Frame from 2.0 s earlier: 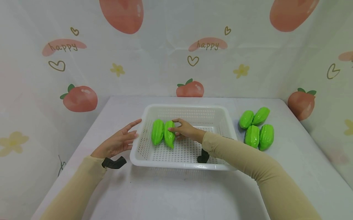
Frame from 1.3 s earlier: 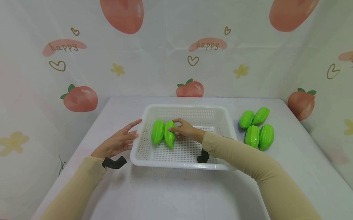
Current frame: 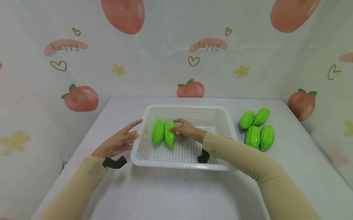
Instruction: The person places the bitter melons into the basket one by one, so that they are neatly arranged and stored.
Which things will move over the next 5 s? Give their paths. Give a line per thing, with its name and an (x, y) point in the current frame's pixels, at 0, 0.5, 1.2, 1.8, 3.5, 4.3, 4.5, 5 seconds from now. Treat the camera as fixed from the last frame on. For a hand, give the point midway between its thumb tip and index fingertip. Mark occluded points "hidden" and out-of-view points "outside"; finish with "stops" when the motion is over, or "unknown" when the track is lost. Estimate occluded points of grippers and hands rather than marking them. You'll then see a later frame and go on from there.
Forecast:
right hand: (169, 125) (173, 121) (179, 121) (205, 101) (279, 116) (271, 129) stops

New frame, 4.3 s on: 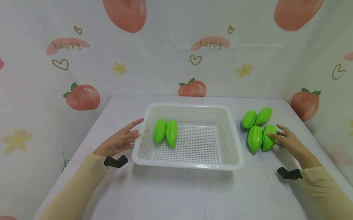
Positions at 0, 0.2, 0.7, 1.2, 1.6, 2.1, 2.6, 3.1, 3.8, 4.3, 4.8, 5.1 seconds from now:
green bitter melon: (269, 137) (269, 137) (269, 138) (272, 138) (274, 129) (268, 115) (255, 104) (231, 97) (199, 107) (189, 119) (184, 130) (183, 134)
right hand: (274, 129) (273, 129) (272, 131) (275, 130) (277, 121) (273, 107) (261, 95) (235, 87) (202, 98) (188, 110) (182, 122) (181, 126)

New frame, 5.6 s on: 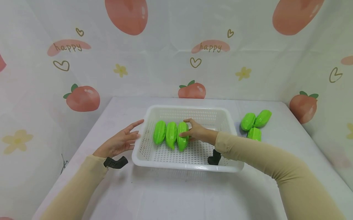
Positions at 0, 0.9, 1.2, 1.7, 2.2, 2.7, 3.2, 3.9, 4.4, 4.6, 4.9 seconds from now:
right hand: (180, 128) (179, 128) (179, 128) (179, 128) (179, 128) (180, 126) (184, 118) (208, 99) (236, 98) (245, 100) (258, 107)

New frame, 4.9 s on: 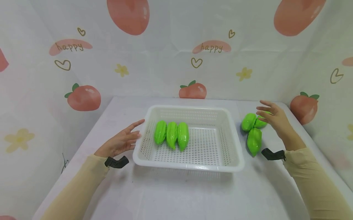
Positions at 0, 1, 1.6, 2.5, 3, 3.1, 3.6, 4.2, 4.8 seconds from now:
green bitter melon: (254, 141) (254, 142) (253, 142) (259, 135) (260, 123) (259, 119) (250, 104) (225, 97) (204, 109)
right hand: (259, 107) (258, 131) (255, 132) (261, 125) (263, 114) (262, 111) (255, 94) (228, 86) (203, 98)

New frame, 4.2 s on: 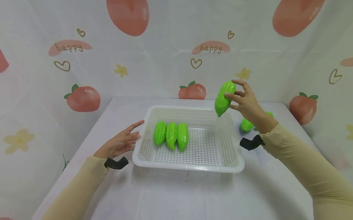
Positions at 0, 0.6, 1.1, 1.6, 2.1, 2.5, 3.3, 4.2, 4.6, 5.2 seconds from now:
green bitter melon: (224, 98) (204, 111) (196, 120) (194, 129) (196, 135) stops
right hand: (228, 87) (203, 99) (196, 110) (191, 119) (192, 125) stops

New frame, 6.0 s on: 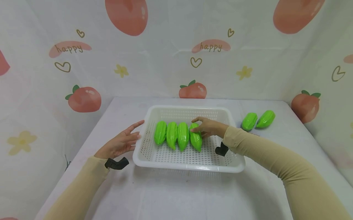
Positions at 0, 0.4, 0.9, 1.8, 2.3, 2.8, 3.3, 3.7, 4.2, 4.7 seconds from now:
right hand: (190, 127) (193, 122) (200, 107) (236, 84) (255, 82) (265, 92) (269, 101) (273, 105) (275, 111) (273, 114)

